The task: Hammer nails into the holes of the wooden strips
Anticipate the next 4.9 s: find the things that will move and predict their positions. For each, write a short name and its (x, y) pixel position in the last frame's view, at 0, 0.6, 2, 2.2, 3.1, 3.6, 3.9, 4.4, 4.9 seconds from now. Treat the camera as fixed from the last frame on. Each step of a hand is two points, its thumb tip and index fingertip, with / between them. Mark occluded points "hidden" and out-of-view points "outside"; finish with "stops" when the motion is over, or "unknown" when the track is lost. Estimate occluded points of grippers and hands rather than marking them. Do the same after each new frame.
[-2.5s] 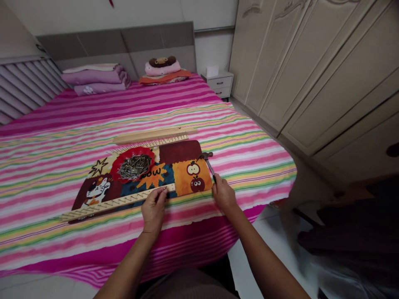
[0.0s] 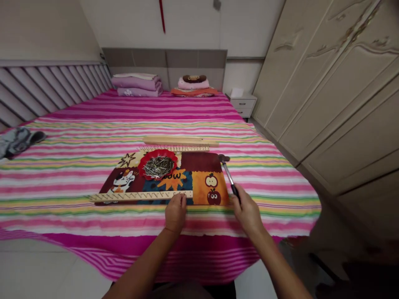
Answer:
claw hammer with black handle: (230, 179) (237, 179) (237, 179) (237, 179) (237, 180) (238, 180) (237, 179) (237, 179) (233, 183)
wooden strip with holes and nails: (143, 196) (148, 194) (151, 194) (151, 194) (151, 194) (151, 194) (151, 194) (154, 193) (146, 193)
small metal nail: hidden hidden hidden hidden (145, 165) (179, 181) (187, 189) (190, 192) (191, 192)
left hand: (183, 197)/(185, 199) (172, 197)/(174, 195) (152, 177)/(154, 176) (150, 176)/(151, 176) (147, 166)/(144, 165) (179, 182)/(176, 182) (187, 190)/(187, 192) (188, 192)/(188, 194) (190, 192)/(190, 195)
right hand: (234, 195)/(232, 184) (240, 191)/(241, 185) (239, 191)/(241, 185) (239, 191)/(241, 185) (239, 192)/(240, 185) (239, 192)/(241, 184) (239, 192)/(241, 184) (239, 193)/(241, 184) (238, 201)/(235, 192)

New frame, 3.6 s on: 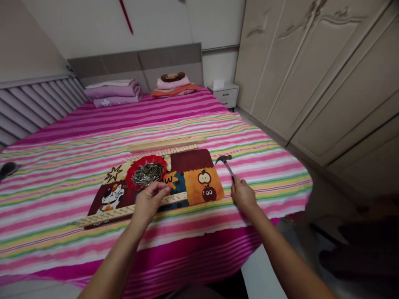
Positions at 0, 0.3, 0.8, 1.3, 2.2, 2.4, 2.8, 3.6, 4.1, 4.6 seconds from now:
claw hammer with black handle: (231, 172) (230, 171) (230, 171) (225, 176) (206, 201) (198, 211) (217, 186) (228, 181) stops
wooden strip with holes and nails: (133, 209) (133, 209) (140, 206) (132, 208) (123, 210) (121, 212) (120, 214) (118, 223) (117, 236) (117, 244)
small metal nail: (170, 186) (180, 192) (184, 194) (185, 194) (186, 195) (185, 195) hidden hidden hidden hidden
left hand: (169, 187)/(166, 188) (180, 193)/(181, 195) (181, 194)/(182, 197) (184, 195)/(184, 197) (185, 195)/(185, 199) (185, 195)/(184, 200) (185, 196)/(185, 199) (148, 252)/(151, 241) (86, 229)/(89, 231) (95, 221)/(97, 225)
right hand: (234, 183)/(234, 176) (234, 184)/(234, 175) (234, 184)/(234, 175) (232, 193)/(229, 184) unknown

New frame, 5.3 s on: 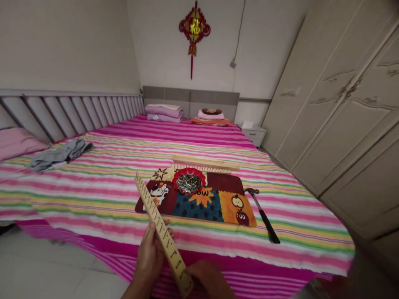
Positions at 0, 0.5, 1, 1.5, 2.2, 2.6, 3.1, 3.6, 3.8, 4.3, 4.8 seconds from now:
wooden strip with holes and nails: (160, 224) (181, 224) (184, 267) (204, 216) (199, 210) (197, 209) (198, 212) (198, 211) (198, 211) (202, 212) (202, 212)
left hand: (157, 221)/(162, 217) (167, 240)/(170, 244) (169, 247)/(181, 248) (153, 212)/(154, 207) (156, 205)/(157, 203) (155, 208)/(155, 205) (153, 211)/(155, 206) (154, 211)/(155, 207) (152, 211)/(153, 206) (175, 182)/(174, 182) (184, 184)/(181, 184)
right hand: outside/(184, 276) (217, 218)/(214, 217) (242, 234)/(246, 241) (242, 220)/(245, 224) (236, 213)/(238, 222) (244, 215)/(244, 214) (244, 218)/(244, 217) (243, 216)/(242, 215) (248, 215)/(248, 213) (266, 220)/(266, 219) (265, 220)/(266, 219)

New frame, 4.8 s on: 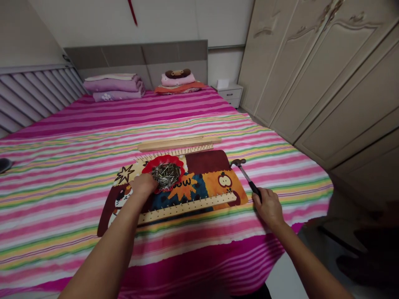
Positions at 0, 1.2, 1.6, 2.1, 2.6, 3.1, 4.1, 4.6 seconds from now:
claw hammer with black handle: (248, 179) hidden (231, 214) (215, 228) (207, 233) (194, 242) (142, 246) (144, 239)
small metal nail: hidden (107, 221) (114, 226) (121, 223) (114, 225) (124, 219) (128, 224) hidden
left hand: (155, 182)/(152, 183) (103, 222)/(103, 219) (115, 227)/(116, 226) (121, 223)/(122, 225) (112, 229)/(113, 224) (123, 224)/(125, 222) (127, 226)/(130, 228) (126, 225)/(130, 226)

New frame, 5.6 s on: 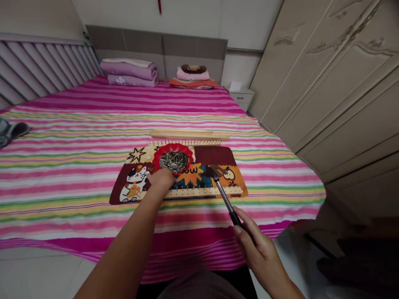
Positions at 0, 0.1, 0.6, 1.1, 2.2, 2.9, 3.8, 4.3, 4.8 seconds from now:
claw hammer with black handle: (227, 203) (227, 203) (225, 207) (226, 208) (201, 211) (198, 211) (157, 207) (195, 199) (258, 185)
right hand: (236, 227)/(231, 207) (236, 227)/(230, 207) (235, 232)/(229, 210) (235, 234)/(228, 212) (212, 234)/(205, 215) (208, 234)/(203, 215) (170, 226)/(160, 211) (205, 220)/(201, 203) (252, 198)/(254, 197)

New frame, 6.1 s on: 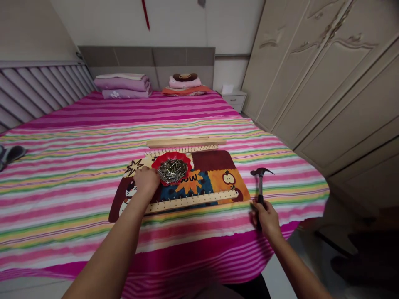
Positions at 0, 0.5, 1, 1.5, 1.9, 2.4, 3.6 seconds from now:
claw hammer with black handle: (260, 192) (260, 191) (259, 191) (260, 191) (259, 192) (259, 191) (163, 226)
small metal nail: hidden hidden (159, 172) (144, 177) (133, 218) (137, 211) (142, 213)
right hand: (253, 199)/(256, 201) (252, 199)/(256, 201) (252, 199)/(257, 202) (252, 199)/(257, 202) (251, 200)/(257, 203) (251, 201)/(256, 202) (174, 246)/(166, 226)

